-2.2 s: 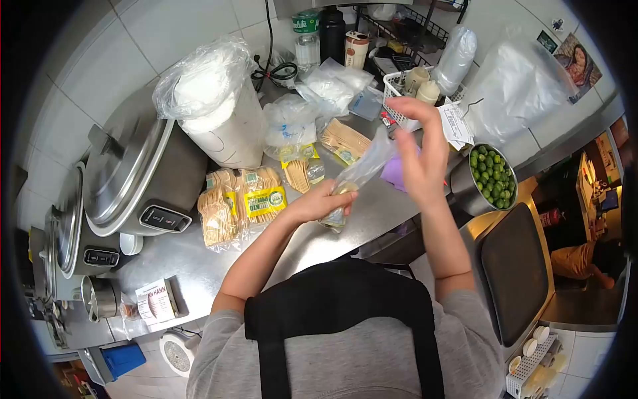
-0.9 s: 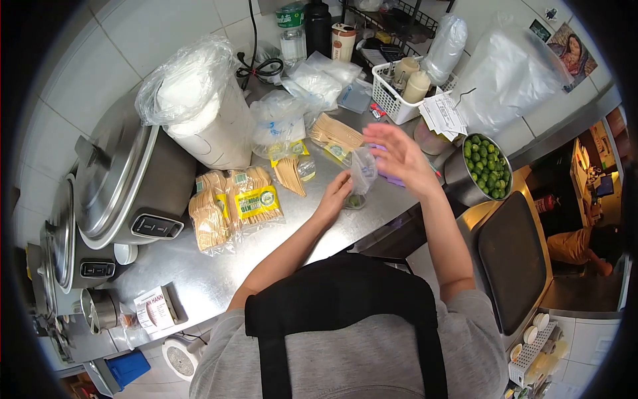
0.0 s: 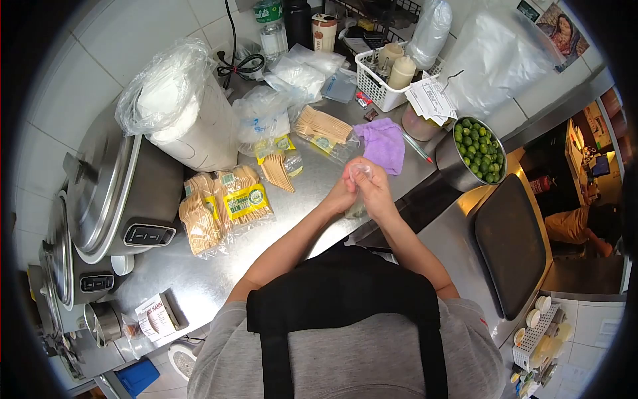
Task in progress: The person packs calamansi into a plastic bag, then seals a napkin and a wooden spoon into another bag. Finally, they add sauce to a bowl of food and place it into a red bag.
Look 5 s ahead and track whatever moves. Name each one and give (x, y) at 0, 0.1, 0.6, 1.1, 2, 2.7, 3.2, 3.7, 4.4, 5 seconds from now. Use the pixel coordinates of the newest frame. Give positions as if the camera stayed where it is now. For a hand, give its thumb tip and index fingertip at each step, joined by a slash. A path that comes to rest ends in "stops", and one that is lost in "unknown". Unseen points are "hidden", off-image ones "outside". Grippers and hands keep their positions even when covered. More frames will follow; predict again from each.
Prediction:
small clear plastic bag of calamansi: (357, 199) (355, 196) (354, 202) (344, 235) (359, 218) (347, 228) (345, 208) (318, 212) (310, 219) (243, 282)
left hand: (366, 185)/(367, 171) (362, 190)/(365, 177) (362, 197)/(369, 199) (366, 230)/(369, 227) (361, 228)/(369, 230) (354, 214)/(356, 229) (354, 208)/(351, 222) (334, 196)/(336, 205) (319, 196)/(320, 202) (253, 250)/(251, 246)
right hand: (351, 167)/(345, 175) (345, 173)/(339, 181) (349, 153)/(346, 160) (324, 188)/(324, 189) (381, 137)/(377, 134) (346, 208)/(339, 198) (358, 148)/(350, 148) (347, 193)/(337, 181) (334, 190)/(327, 169) (268, 208)/(268, 205)

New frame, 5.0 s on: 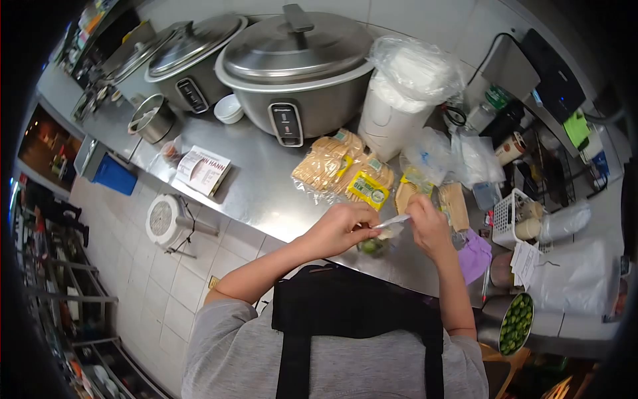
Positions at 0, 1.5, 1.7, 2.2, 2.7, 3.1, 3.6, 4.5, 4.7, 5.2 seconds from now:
small clear plastic bag of calamansi: (377, 240) (324, 215) (311, 221) (317, 221) (209, 161) (201, 167) (204, 163) stops
flat clear plastic bag: hidden hidden hidden hidden hidden hidden hidden (438, 161) (447, 172) (407, 207)
left hand: (377, 228)/(377, 225) (324, 201)/(325, 196) (308, 202)/(304, 199) (313, 205)/(316, 194) (201, 159)/(197, 151) (214, 159)/(212, 156) (341, 186)/(342, 184) (323, 223)/(324, 219) (355, 223)/(356, 218) (400, 236)/(395, 200)
right hand: (405, 216)/(407, 215) (329, 206)/(333, 196) (318, 207)/(317, 202) (320, 192)/(318, 187) (355, 204)/(353, 184) (434, 242)/(440, 231) (469, 276)/(475, 272) (450, 175)/(451, 178) (476, 189)/(476, 187) (396, 235)/(397, 228)

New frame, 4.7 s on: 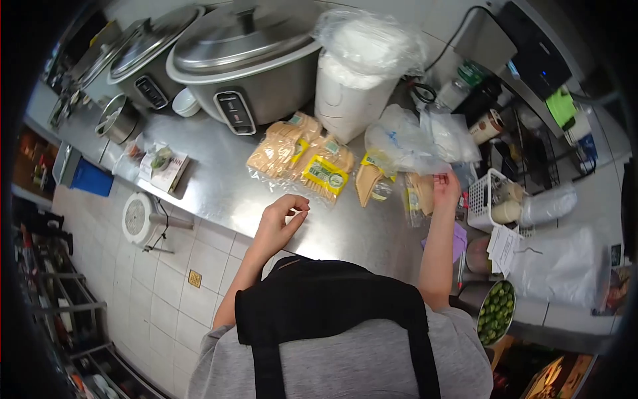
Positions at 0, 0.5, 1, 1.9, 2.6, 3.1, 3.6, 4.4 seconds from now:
flat clear plastic bag: (414, 152) (359, 192) (328, 212) (298, 217) (280, 239) (264, 238) (294, 236) (308, 225)
left hand: (304, 213)/(305, 207) (348, 226)/(348, 186) (326, 223)/(335, 223) (230, 215)/(226, 198) (273, 226)/(267, 224) (238, 230)/(237, 229) (291, 207)/(289, 204) (318, 200)/(311, 195)
right hand: (447, 170)/(447, 167) (348, 223)/(350, 216) (347, 178)/(342, 167) (315, 180)/(320, 178) (291, 229)/(303, 234) (428, 225)/(435, 225) (390, 207)/(389, 197) (315, 210)/(314, 212)

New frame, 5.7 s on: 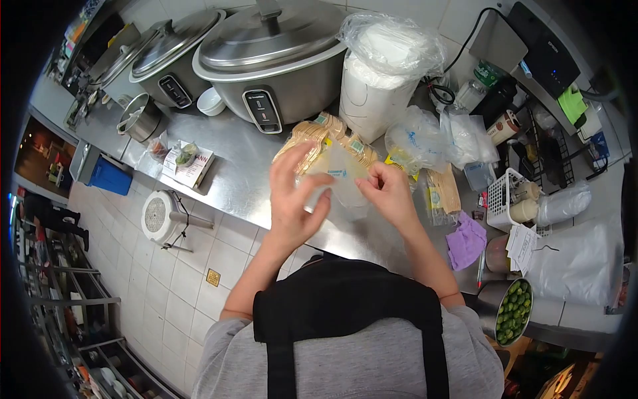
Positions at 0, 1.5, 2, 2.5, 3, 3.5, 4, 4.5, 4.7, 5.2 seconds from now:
flat clear plastic bag: (341, 182) (334, 193) (336, 195) (337, 187) (343, 181) (360, 193) (354, 210) (351, 220) stops
white paper napkin: hidden (382, 43) (377, 87) (429, 206) (413, 204) (375, 191) (336, 201) (324, 207) (331, 205) (344, 201)
left hand: (322, 185)/(318, 181) (315, 238)/(328, 229) (322, 214)/(334, 202) (341, 241)/(346, 236) (343, 202)/(361, 184) (384, 240)/(408, 223) (384, 256)/(406, 242) (315, 225)/(319, 218) (318, 226)/(322, 219) (317, 237)/(317, 229)
right hand: (361, 183)/(375, 185) (400, 54)/(403, 49) (407, 106)/(405, 86) (421, 220)/(420, 205) (386, 232)/(382, 211) (379, 208)/(373, 191) (346, 211)/(347, 187) (336, 210)/(335, 199) (351, 219)/(351, 207) (403, 198)/(407, 201)

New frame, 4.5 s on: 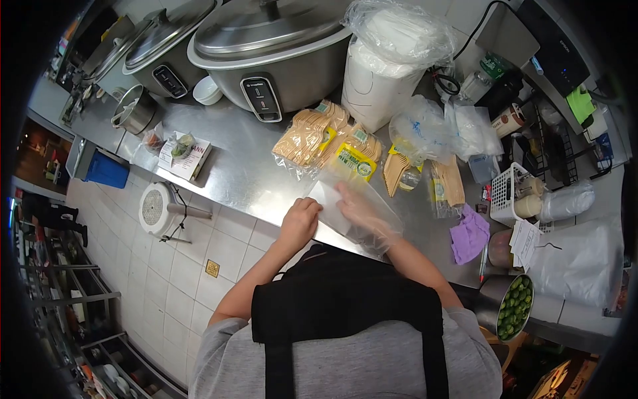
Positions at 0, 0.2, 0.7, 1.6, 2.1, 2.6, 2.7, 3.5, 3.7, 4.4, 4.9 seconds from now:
white paper napkin: (332, 205) (339, 203) (354, 199) stops
wooden spoon: hidden hidden (400, 177) (351, 211) (340, 209) (350, 207) (350, 206) (351, 203) (367, 205) (411, 244) (380, 214)
wooden fork: hidden hidden hidden hidden (451, 189) (454, 193) (453, 205) (352, 205) (369, 206) (412, 245) (382, 216)
left hand: (317, 218)/(322, 211) (320, 219)/(325, 211) (319, 230)/(320, 221) (353, 189)/(361, 183) (341, 191)/(346, 182) (343, 185)/(353, 178) (339, 179)/(354, 176) (336, 160)/(348, 166) (353, 159)/(365, 166) (395, 241)/(398, 238) (376, 195)/(372, 198)
right hand: (339, 202)/(338, 190) (354, 211)/(354, 199) (407, 189)/(411, 193) (408, 219)/(410, 221) (445, 199)/(450, 196) (453, 211)/(457, 214) (460, 225)/(464, 229) (365, 224)/(361, 220) (382, 218)/(376, 211) (428, 253)/(421, 257) (397, 220)/(396, 229)

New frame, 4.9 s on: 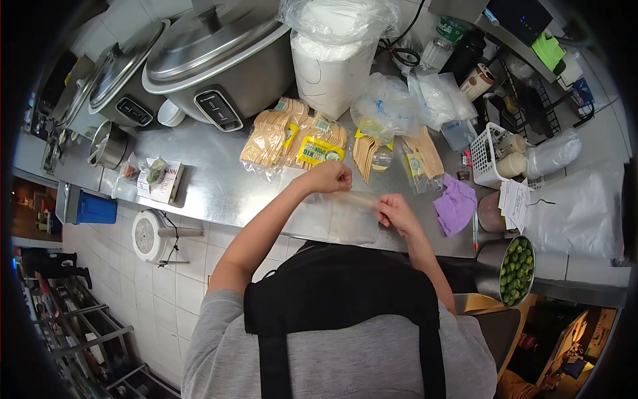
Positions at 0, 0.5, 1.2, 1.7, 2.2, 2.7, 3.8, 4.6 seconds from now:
flat clear plastic bag: (334, 207) (337, 208) (333, 171) (352, 172) (355, 173) (340, 204) (340, 205) (333, 212)
white paper napkin: (311, 211) (311, 211) (310, 173) (326, 178) (326, 180) (318, 200) (313, 207) (310, 225)
wooden spoon: (355, 200) (352, 204) (335, 187) (349, 191) (349, 189) hidden hidden (319, 233)
wooden fork: (357, 201) (354, 205) (338, 187) (352, 192) (351, 190) hidden hidden (322, 233)
left hand: (347, 182)/(344, 186) (350, 184)/(348, 185) (319, 144)/(318, 147) (336, 154)/(332, 157) (313, 169)/(311, 162) (295, 219)/(297, 216) (324, 223)/(332, 199) (308, 224)/(309, 223)
right hand: (373, 203)/(374, 212) (375, 207)/(375, 215) (388, 196)/(380, 188) (388, 146)/(383, 131) (371, 153)/(372, 148) (396, 215)/(397, 212) (384, 194)/(385, 198) (402, 172)/(398, 161)

